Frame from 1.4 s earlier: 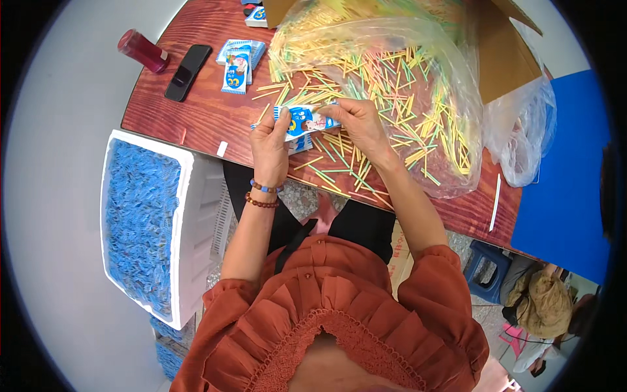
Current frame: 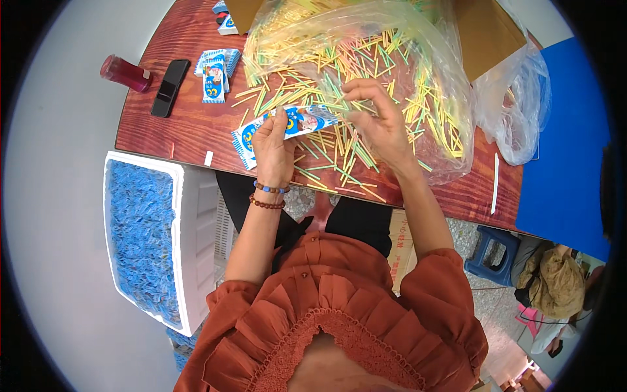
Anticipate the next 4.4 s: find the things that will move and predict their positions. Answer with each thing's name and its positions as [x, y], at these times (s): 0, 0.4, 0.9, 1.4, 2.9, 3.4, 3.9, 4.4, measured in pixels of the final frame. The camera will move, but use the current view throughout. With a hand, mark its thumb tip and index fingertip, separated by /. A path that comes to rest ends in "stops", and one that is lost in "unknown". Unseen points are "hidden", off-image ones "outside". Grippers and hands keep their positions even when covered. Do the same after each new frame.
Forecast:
blue and white candy packet: [304, 121] [312, 124] [294, 126] [282, 134] [299, 129] [324, 106] [325, 106] [341, 92]
bunch of yellow and green candy straws: hidden hidden hidden hidden [385, 58] [403, 77] [388, 89] [389, 73]
left hand: [279, 111]/[291, 119] [286, 111]/[298, 117] [273, 113]/[285, 124] [262, 122]/[275, 127] [279, 121]/[290, 122] [300, 100]/[312, 108] [305, 99]/[318, 107] [316, 85]/[330, 93]
right hand: [349, 112]/[347, 98] [332, 130]/[326, 115] [347, 78]/[338, 75] [325, 25]/[330, 20] [376, 70]/[373, 68] [410, 67]/[398, 64] [373, 86]/[361, 79] [373, 73]/[358, 64]

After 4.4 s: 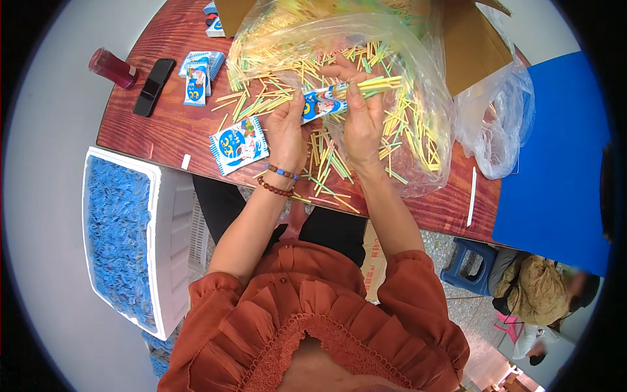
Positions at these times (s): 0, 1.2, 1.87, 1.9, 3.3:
blue and white candy packet: [322, 102] [330, 98] [304, 86] stops
left hand: [298, 94]/[311, 103] [309, 90]/[321, 98] [281, 87]/[296, 91] stops
right hand: [354, 85]/[341, 76] [355, 79]/[339, 57] [351, 110]/[351, 104] [348, 119]/[350, 113] [331, 85]/[337, 70]

